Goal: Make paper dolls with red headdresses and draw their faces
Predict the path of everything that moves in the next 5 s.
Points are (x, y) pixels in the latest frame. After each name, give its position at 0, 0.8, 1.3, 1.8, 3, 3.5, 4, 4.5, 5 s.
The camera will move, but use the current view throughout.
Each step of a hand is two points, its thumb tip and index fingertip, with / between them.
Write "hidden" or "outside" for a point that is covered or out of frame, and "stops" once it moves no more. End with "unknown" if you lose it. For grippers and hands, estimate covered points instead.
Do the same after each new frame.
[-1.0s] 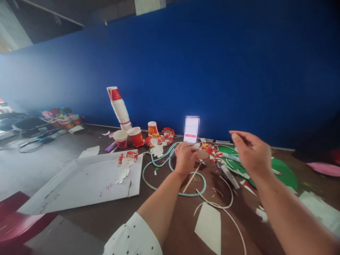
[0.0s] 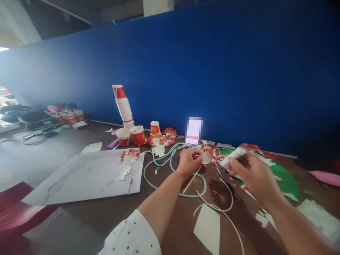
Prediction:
paper doll head with red headdress: (207, 157) (204, 164) (206, 162) (205, 166) (202, 152) (201, 150) (185, 139) (187, 141) (204, 150)
white paper doll body: hidden hidden hidden hidden hidden hidden (188, 160) (189, 160) (201, 161)
white glue stick: (233, 157) (211, 155) (219, 154) (212, 156) (225, 173) (229, 175) stops
left hand: (202, 156)/(204, 157) (202, 157)/(203, 156) (203, 157)/(203, 157) (202, 159)/(204, 158) (198, 153)/(199, 151) (197, 151)/(198, 150) (181, 143)/(182, 141) (183, 145)/(183, 143) (197, 152)/(199, 150)
right hand: (229, 158)/(231, 159) (208, 159)/(208, 152) (213, 156)/(214, 150) (210, 158)/(209, 152) (229, 175)/(218, 166) (214, 211)/(221, 218) (202, 164)/(201, 167) (190, 159)/(191, 157) (202, 156)/(200, 157)

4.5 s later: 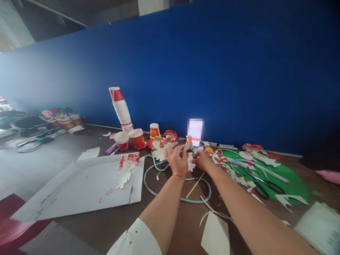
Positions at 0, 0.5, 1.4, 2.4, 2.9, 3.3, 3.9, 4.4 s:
paper doll head with red headdress: (189, 144) (207, 153) (207, 151) (208, 150) (213, 149) (213, 148) (208, 149) (205, 148)
white paper doll body: (191, 163) (205, 165) (206, 165) (208, 166) (210, 165) (212, 165) (205, 166) (204, 164)
left hand: (184, 148)/(185, 146) (200, 155)/(202, 153) (199, 157)/(206, 155) (203, 159)/(209, 157) (202, 160)/(209, 150) (210, 158)/(202, 152) (204, 155)/(203, 158) (202, 154)/(202, 156)
right hand: (192, 162)/(193, 160) (205, 159)/(203, 160) (208, 160)/(202, 155) (207, 159)/(206, 158) (208, 156)/(210, 156) (211, 156)/(211, 156) (208, 158)/(205, 156) (205, 158)/(206, 156)

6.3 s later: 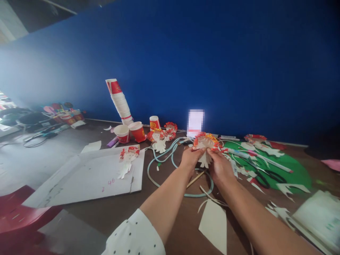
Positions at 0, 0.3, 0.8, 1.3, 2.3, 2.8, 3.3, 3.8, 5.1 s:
paper doll head with red headdress: (206, 142) (205, 141) (203, 141) (200, 142) (202, 142) (201, 143) (206, 140) (200, 141) (197, 150)
white paper doll body: (205, 159) (205, 158) (202, 156) (200, 158) (201, 159) (200, 159) (203, 158) (199, 158) (198, 162)
left hand: (207, 147)/(204, 148) (205, 146)/(202, 148) (203, 146)/(201, 147) (203, 145)/(200, 145) (202, 147)/(200, 147) (202, 147)/(200, 146) (210, 151)/(206, 147) (202, 145)/(199, 147) (198, 153)/(186, 144)
right hand: (207, 149)/(210, 149) (206, 149)/(209, 148) (204, 151)/(205, 148) (202, 152)/(203, 148) (201, 152)/(205, 149) (201, 152)/(205, 149) (205, 150)/(210, 147) (202, 151)/(205, 148) (225, 168)/(220, 161)

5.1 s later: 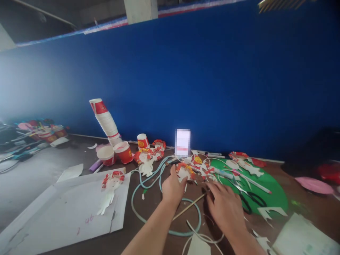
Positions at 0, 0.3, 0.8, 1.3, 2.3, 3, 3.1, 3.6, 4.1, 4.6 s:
paper doll head with red headdress: (184, 171) (183, 172) (185, 174) (182, 176) (182, 176) (185, 175) stops
white paper doll body: (185, 186) (183, 189) (184, 192) (181, 192) stops
black pen: (209, 193) (212, 191) (229, 180) (224, 188) (214, 192) stops
left hand: (184, 177)/(174, 166) (186, 173)/(170, 163) (180, 170)/(180, 166) (170, 214)/(176, 206) (170, 189)/(176, 183) (178, 173)/(185, 169) (180, 172)/(185, 169) (183, 173)/(186, 168) (184, 171)/(186, 171) (185, 175)/(186, 170)
right hand: (210, 193)/(206, 184) (215, 193)/(210, 183) (220, 183)/(222, 178) (217, 188)/(213, 180) (210, 187)/(206, 182) (207, 188)/(203, 185) stops

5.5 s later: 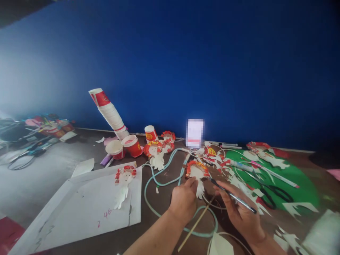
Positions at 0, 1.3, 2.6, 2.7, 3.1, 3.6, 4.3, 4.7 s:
paper doll head with red headdress: (197, 170) (198, 171) (200, 172) (200, 172) (199, 172) (205, 168) (207, 172) (198, 173)
white paper doll body: (200, 188) (200, 184) (200, 187) (199, 187) (197, 189) (202, 187) (207, 191) (199, 192)
black pen: (233, 196) (222, 186) (230, 189) (234, 191) (223, 182) (231, 181) (231, 179) (222, 180)
left hand: (194, 194)/(198, 181) (199, 197)/(202, 182) (195, 188)/(197, 182) (193, 187)/(193, 178) (186, 183)/(184, 167) (192, 184)/(194, 165) (186, 182)/(192, 179) (182, 180)/(188, 179)
right hand: (221, 193)/(217, 183) (211, 183)/(208, 176) (215, 178)/(214, 171) (221, 176)/(219, 169) (211, 174)/(216, 170) (215, 173)/(222, 167) (217, 172)/(223, 167) (209, 172)/(214, 168)

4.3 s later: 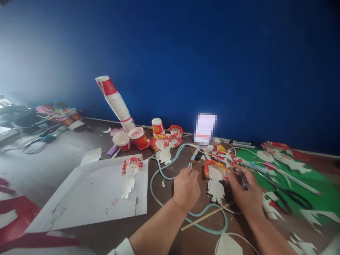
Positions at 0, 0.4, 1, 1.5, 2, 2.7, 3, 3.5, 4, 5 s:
paper doll head with red headdress: (216, 170) (207, 170) (206, 172) (218, 179) (215, 175) (215, 176) (213, 176) (210, 177) stops
white paper doll body: (216, 190) (208, 189) (206, 192) (220, 202) (216, 196) (219, 196) (220, 195) (217, 201) (214, 199) (213, 196)
black pen: (243, 179) (233, 180) (237, 215) hidden hidden (245, 188) (236, 184) (240, 188) (246, 193) (237, 198)
thin wooden stick: (206, 216) (206, 216) (201, 219) (215, 224) (229, 229) stops
light blue cable: (186, 170) (186, 170) (186, 174) (188, 177) stops
white cable: (232, 212) (232, 212) (224, 215) (233, 223) (238, 228) stops
left hand: (194, 179)/(199, 176) (189, 176)/(195, 176) (195, 178)/(202, 176) (208, 204)/(207, 205) (210, 202)/(213, 196) (213, 201)/(217, 192) (217, 201)/(218, 189) (210, 202)/(213, 187) (207, 198)/(210, 182) (207, 202)/(210, 191)
right hand: (228, 171)/(234, 166) (220, 171)/(225, 166) (231, 214)/(224, 205) unknown

